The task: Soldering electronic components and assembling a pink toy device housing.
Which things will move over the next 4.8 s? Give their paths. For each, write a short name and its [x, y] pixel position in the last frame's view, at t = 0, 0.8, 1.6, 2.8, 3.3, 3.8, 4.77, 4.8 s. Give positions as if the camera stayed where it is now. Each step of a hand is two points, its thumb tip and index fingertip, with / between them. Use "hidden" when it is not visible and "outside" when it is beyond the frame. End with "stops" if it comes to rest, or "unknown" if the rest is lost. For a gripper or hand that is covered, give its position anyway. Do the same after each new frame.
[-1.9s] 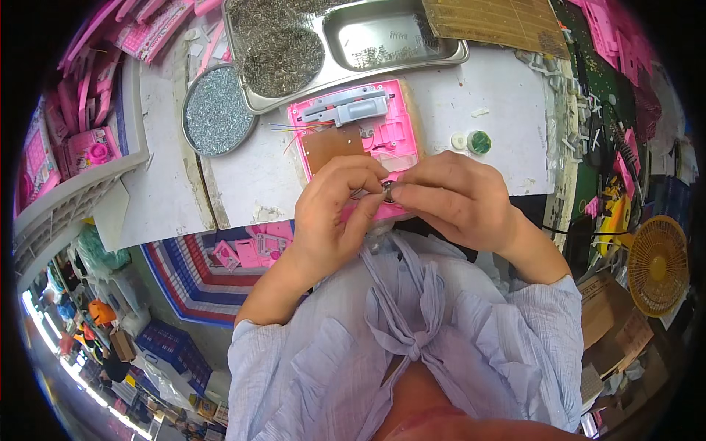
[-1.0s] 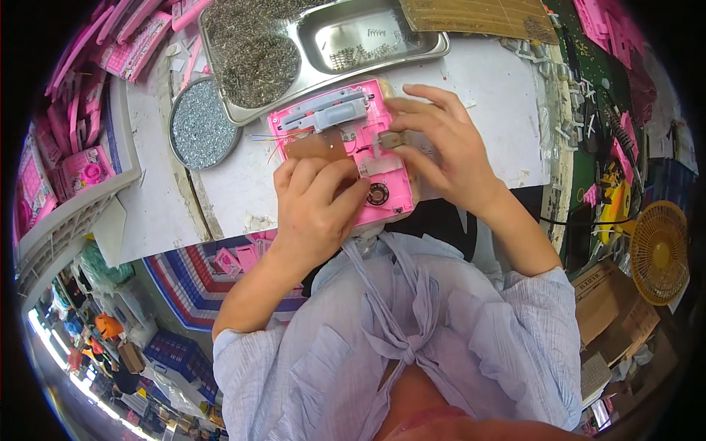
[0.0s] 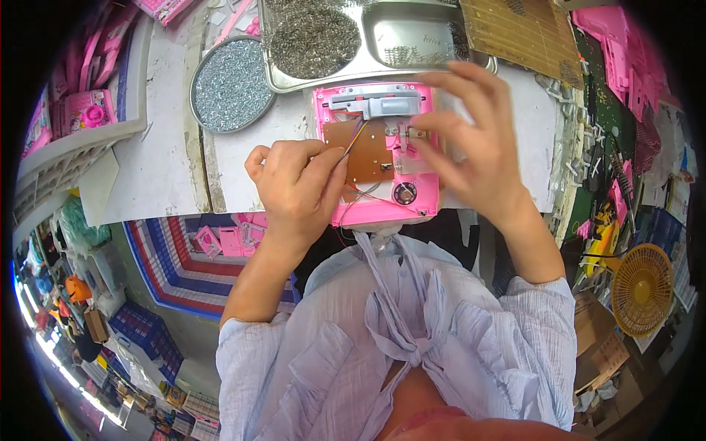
black-handled soldering iron: [621, 185] [621, 185] [627, 205] [512, 190] [512, 193] [506, 198] [513, 201] [514, 201]
left hand: [341, 161]/[339, 154] [403, 143]/[412, 132] [409, 143]/[408, 135] stops
right hand: [419, 140]/[420, 124] [420, 149]/[418, 136] [637, 212]/[632, 197] [469, 210]/[483, 190] [467, 212]/[482, 195] [459, 211]/[473, 202] stops

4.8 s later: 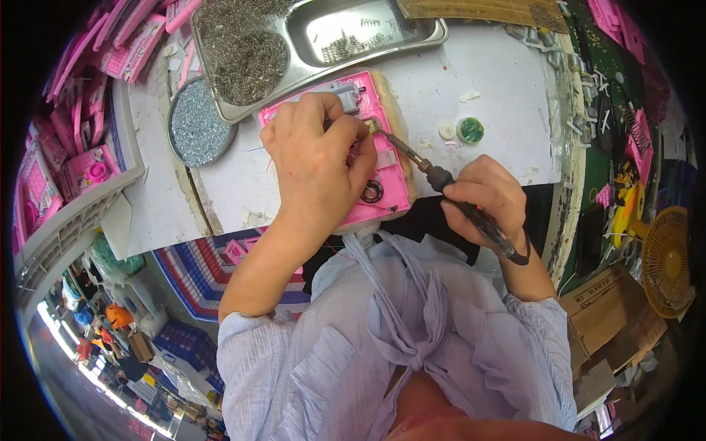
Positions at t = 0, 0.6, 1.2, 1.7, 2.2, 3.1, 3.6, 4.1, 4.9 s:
black-handled soldering iron: [451, 189] [475, 181] [467, 170] [449, 169] [462, 174] [470, 173] [441, 167] [336, 138] [265, 156]
left hand: [365, 143]/[359, 135] [363, 142]/[355, 138] [363, 134]/[357, 127] [360, 132]/[354, 126] [363, 133]/[355, 129] [320, 143]/[295, 109] [280, 168]/[272, 168] [309, 126]/[305, 121] [320, 137]/[311, 133]
right hand: [442, 196]/[448, 188] [458, 189]/[470, 179] [447, 185]/[454, 173] [431, 185]/[437, 176] [446, 184]/[452, 179] [458, 180]/[467, 169] [452, 169]/[463, 153] [400, 155]/[396, 107] [354, 147]/[333, 124]

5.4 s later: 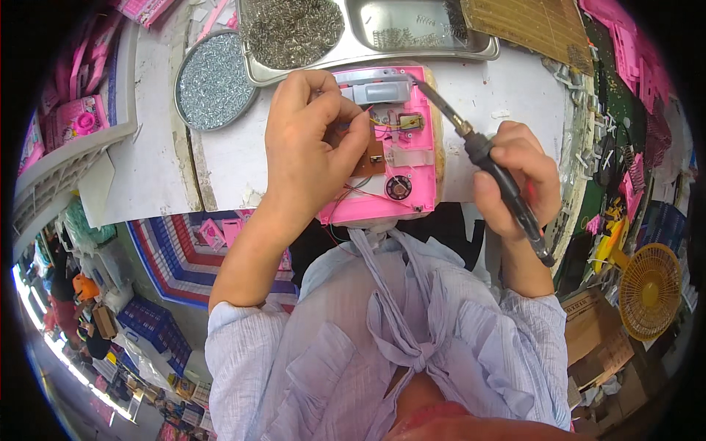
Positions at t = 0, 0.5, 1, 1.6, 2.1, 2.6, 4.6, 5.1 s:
black-handled soldering iron: [491, 165] [455, 176] [451, 173] [458, 170] [455, 166] [455, 164] [520, 174] [442, 133]
left hand: [361, 120]/[351, 117] [360, 119]/[349, 118] [360, 119]/[349, 118] [361, 119]/[351, 118] [363, 119]/[351, 118] [362, 119]/[352, 119] [393, 160]/[399, 145] [392, 151]/[391, 142]
right hand: [469, 170]/[495, 151] [437, 178]/[454, 162] [434, 175]/[443, 162] [443, 172]/[450, 156] [441, 168]/[447, 152] [435, 166]/[447, 148] [499, 185]/[521, 155] [424, 146]/[432, 110]

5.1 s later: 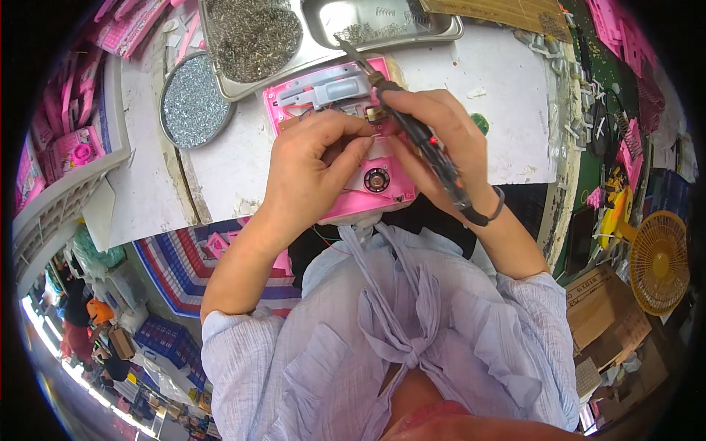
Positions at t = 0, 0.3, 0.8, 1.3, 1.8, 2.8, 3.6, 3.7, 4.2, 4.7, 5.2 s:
black-handled soldering iron: [408, 119] [494, 195] [469, 209] [467, 207] [478, 203] [481, 204] [469, 205] [469, 204] [483, 201] [490, 201] [612, 217]
left hand: [366, 145]/[364, 137] [369, 168]/[371, 159] [364, 172]/[370, 161] [365, 172]/[371, 162] [363, 173]/[370, 161] [354, 177]/[363, 163] [356, 178]/[367, 164] [357, 179]/[368, 165] [357, 177]/[368, 165] [345, 187]/[364, 165] [326, 175]/[344, 156]
right hand: [395, 135]/[391, 98] [480, 202]/[486, 176] [455, 214]/[451, 197] [452, 210]/[450, 193] [466, 209]/[467, 190] [469, 211]/[469, 191] [449, 213]/[452, 190] [447, 214]/[451, 189] [466, 207]/[468, 186] [474, 207]/[478, 183] [610, 216]/[617, 200]

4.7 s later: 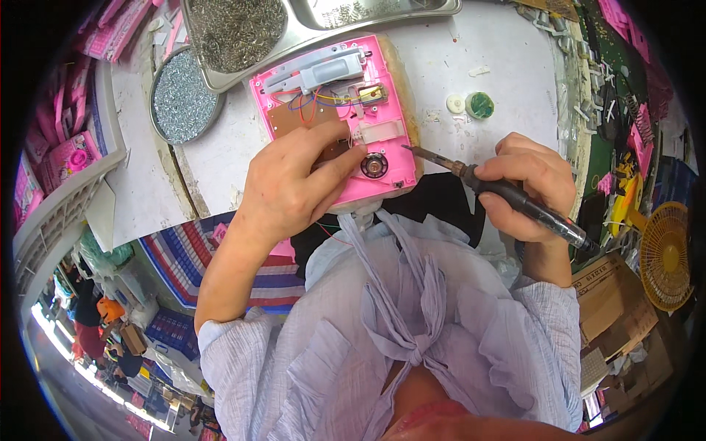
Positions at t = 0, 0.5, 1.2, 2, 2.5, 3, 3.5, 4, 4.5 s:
black-handled soldering iron: [496, 187] [629, 209] [639, 141] [650, 156] stops
left hand: [341, 173]/[360, 150] [321, 162]/[339, 141] [328, 166]/[351, 144] [334, 147]/[344, 119] [356, 117]/[364, 88] [361, 113]/[366, 94] [355, 95]/[365, 83] [355, 92]/[363, 79] [330, 84]/[328, 45]
right hand: [479, 193]/[482, 167] [622, 206]/[629, 188] [648, 159]/[641, 155] [375, 90]/[401, 84] [387, 91]/[410, 83] [394, 88]/[408, 92] outside unknown

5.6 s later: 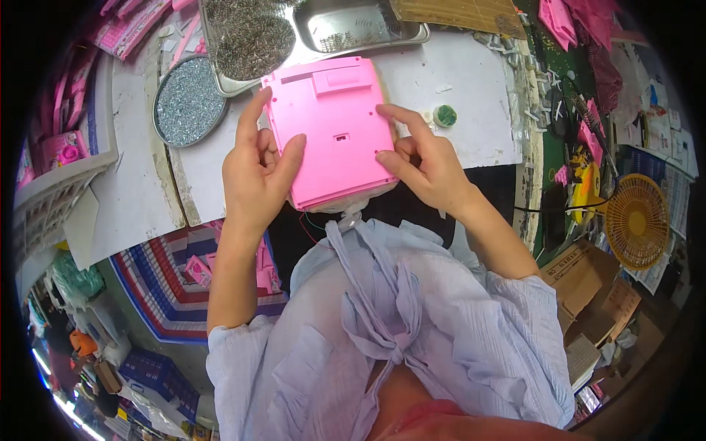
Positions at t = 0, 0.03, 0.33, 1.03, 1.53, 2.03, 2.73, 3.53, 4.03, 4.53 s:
left hand: [298, 141]/[265, 94] [297, 142]/[266, 96] [295, 148]/[266, 105] [296, 177]/[272, 166] [326, 214]/[321, 215] [303, 182]/[288, 171] [303, 178]/[279, 140] [198, 119]/[192, 122] [190, 119]/[185, 132] [276, 110]/[261, 122]
right hand: [380, 158]/[382, 109] [380, 158]/[379, 110] [383, 158]/[368, 118] [309, 178]/[278, 163] [322, 196]/[292, 183] [317, 189]/[285, 148] [324, 201]/[300, 152] [324, 199]/[302, 158] [203, 89]/[206, 82] [312, 50]/[318, 44]

